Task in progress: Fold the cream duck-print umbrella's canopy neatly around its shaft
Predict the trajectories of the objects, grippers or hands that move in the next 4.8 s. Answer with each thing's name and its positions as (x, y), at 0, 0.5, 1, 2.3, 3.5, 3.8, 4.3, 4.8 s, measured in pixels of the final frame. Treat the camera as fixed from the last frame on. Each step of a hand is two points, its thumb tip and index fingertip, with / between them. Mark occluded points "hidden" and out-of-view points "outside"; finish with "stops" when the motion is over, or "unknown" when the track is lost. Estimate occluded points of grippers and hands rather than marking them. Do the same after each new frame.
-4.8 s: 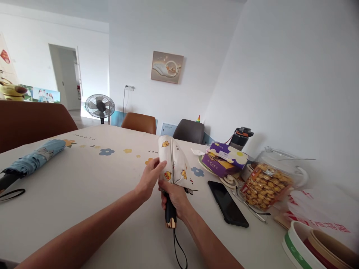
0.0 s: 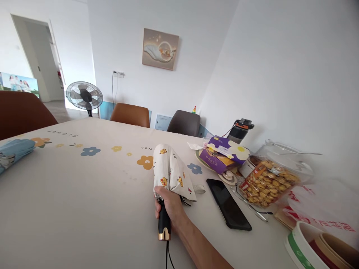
cream duck-print umbrella: (168, 182) (169, 182) (168, 182) (180, 180) (175, 174) (175, 177) (175, 173) (174, 168)
right hand: (156, 189)/(157, 197) (156, 189)/(157, 196) (152, 192)/(154, 189) (168, 182)/(164, 185) (167, 181)/(170, 185) (164, 184)/(167, 186) (164, 190)/(165, 186) (161, 188)/(158, 180)

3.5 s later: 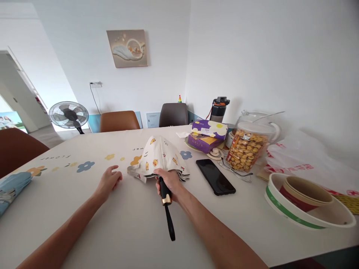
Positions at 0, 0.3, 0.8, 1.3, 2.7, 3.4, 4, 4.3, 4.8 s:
cream duck-print umbrella: (160, 164) (162, 167) (161, 164) (156, 160) (158, 168) (156, 171) stops
left hand: (121, 174)/(118, 166) (142, 166)/(142, 158) (160, 146)/(157, 146) (151, 142)/(154, 144) (182, 166)/(184, 168) (123, 170)/(123, 168) (119, 169)/(122, 166) (128, 168)/(127, 165) (125, 173)/(127, 167)
right hand: (155, 172)/(158, 175) (153, 176)/(157, 177) (152, 180)/(154, 177) (145, 179)/(145, 174) unknown

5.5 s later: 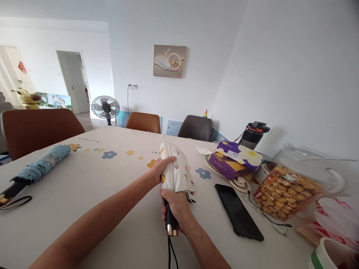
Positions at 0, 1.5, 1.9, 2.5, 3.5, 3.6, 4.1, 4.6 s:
left hand: (176, 158)/(174, 159) (186, 193)/(189, 190) (179, 184)/(180, 188) (161, 170)/(156, 178) (147, 173)/(150, 173) (147, 173)/(147, 169) (162, 177)/(166, 168) (171, 163)/(172, 164)
right hand: (162, 193)/(164, 199) (162, 188)/(161, 196) (162, 192)/(159, 197) (163, 184)/(164, 191) (170, 181)/(170, 192) (170, 182)/(170, 192) (166, 184)/(167, 191) (160, 190)/(161, 193)

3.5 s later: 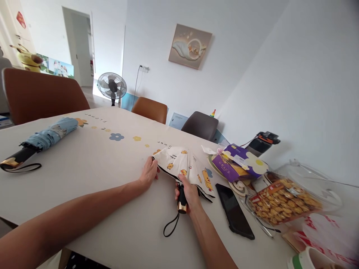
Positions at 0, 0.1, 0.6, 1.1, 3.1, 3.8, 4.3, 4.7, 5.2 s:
left hand: (156, 162)/(158, 162) (155, 162)/(155, 158) (171, 169)/(176, 161) (183, 157)/(182, 158) (208, 176)/(211, 180) (151, 162)/(156, 163) (147, 166)/(152, 166) (162, 167)/(166, 160) (180, 155)/(179, 158)
right hand: (178, 174)/(177, 184) (178, 175)/(177, 184) (175, 176)/(174, 183) (170, 181)/(170, 184) (173, 177)/(171, 184) (171, 177)/(171, 183) (175, 174)/(173, 187) (171, 178)/(172, 187) (169, 182)/(170, 190)

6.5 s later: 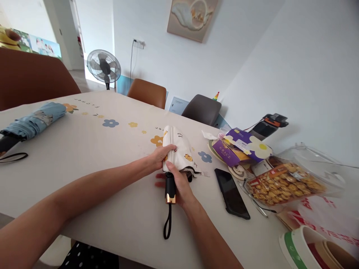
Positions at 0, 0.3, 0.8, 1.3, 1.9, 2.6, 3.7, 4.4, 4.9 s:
cream duck-print umbrella: (176, 157) (179, 160) (182, 162) (181, 161) (180, 158) (177, 155) (180, 161) (173, 163) (175, 164)
left hand: (178, 148)/(177, 149) (180, 150)/(178, 156) (192, 159)/(195, 153) (205, 173)/(206, 174) (152, 142)/(157, 141) (142, 154)/(149, 155) (181, 137)/(182, 142) (169, 131)/(162, 125) (189, 176)/(190, 167)
right hand: (168, 162)/(167, 161) (166, 164)/(165, 159) (170, 165)/(169, 169) unknown

